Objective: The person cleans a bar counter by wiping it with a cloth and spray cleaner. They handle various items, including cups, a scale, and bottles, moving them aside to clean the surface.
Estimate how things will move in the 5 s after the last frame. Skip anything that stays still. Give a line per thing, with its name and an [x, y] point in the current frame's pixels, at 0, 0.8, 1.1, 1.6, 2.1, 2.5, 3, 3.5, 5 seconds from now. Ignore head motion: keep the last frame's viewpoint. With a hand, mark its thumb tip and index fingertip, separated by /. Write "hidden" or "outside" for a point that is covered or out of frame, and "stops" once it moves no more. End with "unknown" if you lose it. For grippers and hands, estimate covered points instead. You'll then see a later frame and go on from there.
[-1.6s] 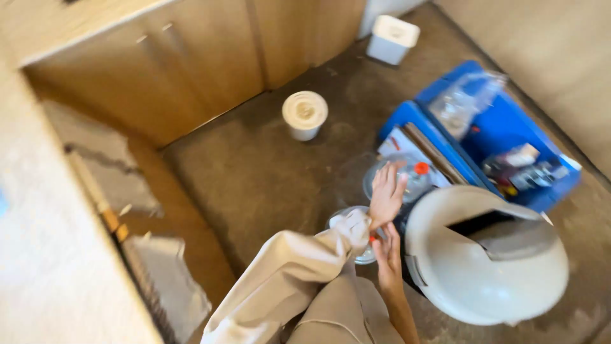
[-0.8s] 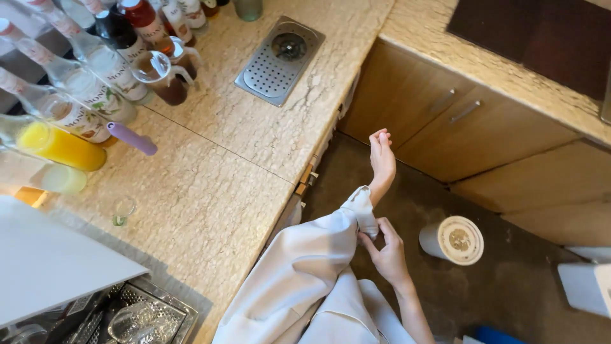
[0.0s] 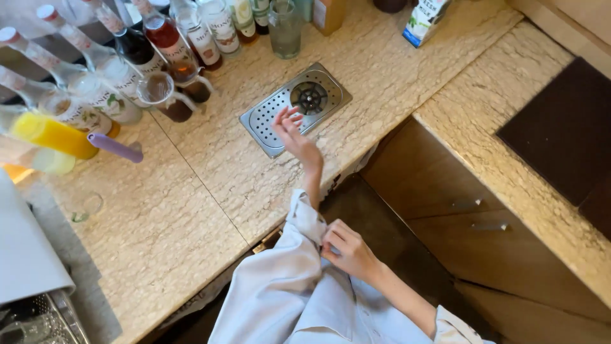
left hand: [287, 120]/[290, 109] [241, 140]/[222, 142] [250, 141]/[226, 139] [249, 139]/[225, 134] stops
right hand: [324, 241]/[329, 248] outside outside outside outside outside outside outside outside

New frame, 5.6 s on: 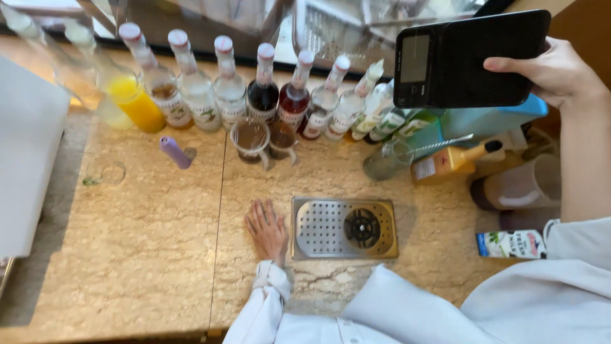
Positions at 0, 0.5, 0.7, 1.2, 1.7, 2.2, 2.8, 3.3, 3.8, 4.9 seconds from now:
black digital scale: [471, 60] [277, 254] [253, 254] [247, 253] [247, 259] [211, 253] [177, 240] stops
left hand: [282, 216]/[268, 198] [225, 249]/[238, 245] [208, 273]/[215, 272] [212, 283]/[212, 278] [218, 276]/[217, 273] [174, 272]/[181, 266] [141, 255]/[145, 249] [160, 313]/[133, 302] outside outside
right hand: [488, 67]/[502, 48] [282, 250]/[289, 227] [260, 237]/[268, 218] [248, 234]/[254, 214] [270, 250]/[283, 243] [255, 271]/[253, 260] [288, 276]/[289, 285] [277, 274]/[274, 286] outside outside

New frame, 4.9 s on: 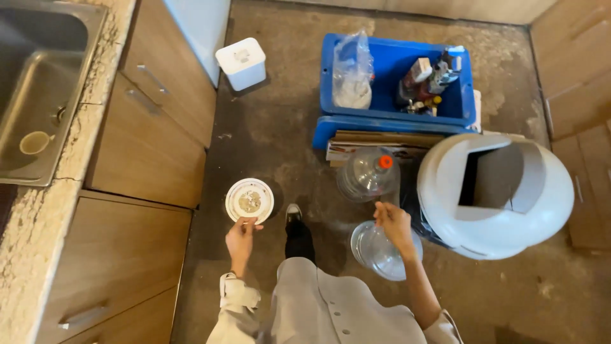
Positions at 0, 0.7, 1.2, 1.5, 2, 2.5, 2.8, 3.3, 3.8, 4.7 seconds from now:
brown cloth: hidden hidden outside outside outside outside outside [320, 54] [380, 155] outside
left hand: [253, 218]/[257, 222] [220, 89]/[219, 96] outside outside outside outside outside [315, 53]/[322, 61] [375, 156]/[381, 164] outside
right hand: [378, 206]/[375, 216] [343, 60]/[343, 63] outside outside outside outside outside [254, 50]/[255, 53] [269, 174]/[267, 173] outside

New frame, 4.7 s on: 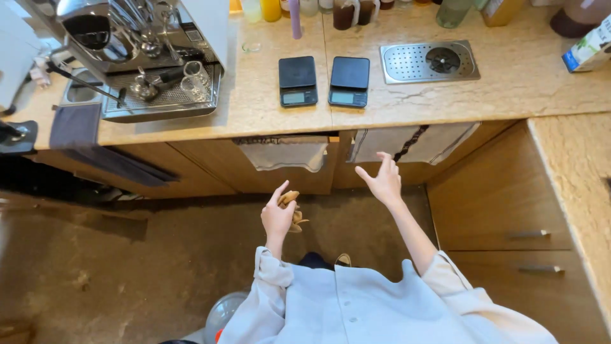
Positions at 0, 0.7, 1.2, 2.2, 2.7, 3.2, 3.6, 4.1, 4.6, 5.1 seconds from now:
brown cloth: [291, 208] [286, 114] [286, 116] [82, 275] outside outside outside outside [103, 225] [208, 236]
orange spray bottle with white trigger head: outside outside outside outside outside outside outside outside [96, 280] [171, 289]
left hand: [295, 206]/[288, 186] [294, 118]/[276, 97] [290, 115]/[275, 99] [79, 283]/[82, 275] outside outside outside outside [103, 211]/[127, 219] [216, 224]/[226, 241]
right hand: [358, 171]/[379, 159] [325, 104]/[361, 76] [328, 98]/[365, 70] [59, 196]/[33, 197] outside outside outside outside [40, 252]/[51, 245] [164, 255]/[160, 266]

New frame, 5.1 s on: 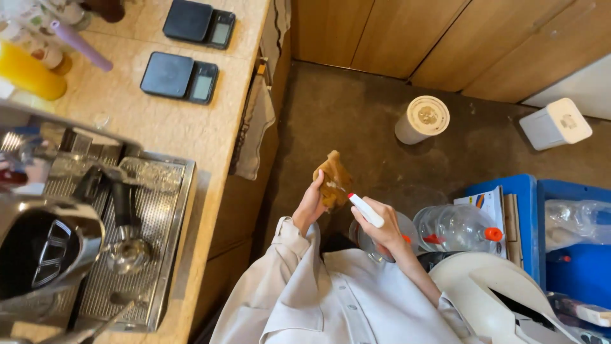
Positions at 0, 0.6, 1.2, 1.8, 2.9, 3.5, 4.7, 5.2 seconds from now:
brown cloth: [332, 181] [326, 85] [247, 39] [233, 3] [174, 33] [164, 65] [172, 75] [159, 65]
orange spray bottle with white trigger head: [375, 224] [377, 56] outside outside stops
left hand: [325, 166]/[338, 169] [307, 67]/[324, 74] [220, 30]/[238, 32] outside [206, 45]/[170, 83] [211, 54]/[177, 86] [211, 56]/[172, 85] [211, 57]/[172, 84]
right hand: [354, 209]/[363, 214] [359, 50]/[361, 43] outside outside [163, 38]/[160, 35] [179, 68]/[179, 76] [185, 80]/[174, 80] [173, 81]/[167, 77]

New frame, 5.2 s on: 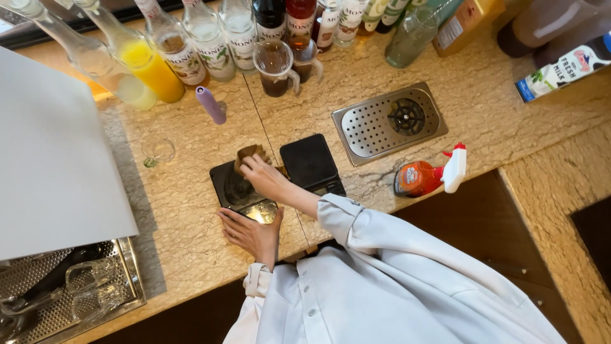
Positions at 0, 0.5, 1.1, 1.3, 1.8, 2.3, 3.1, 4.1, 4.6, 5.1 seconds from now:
brown cloth: [251, 159] [245, 166] [245, 173] [232, 178] [233, 179] [223, 193] [230, 164] [269, 179] [267, 170] [267, 195]
left hand: [283, 210]/[223, 207] [288, 219]/[225, 210] [275, 227]/[217, 215] stops
right hand: [243, 180]/[243, 174] [261, 185]/[240, 181] [254, 182]/[243, 183] [238, 192]/[228, 194] [233, 193]/[231, 194] [231, 210]/[225, 212] [230, 191]/[223, 182] [270, 182]/[270, 182] [268, 173]/[269, 172] [266, 200]/[267, 198]

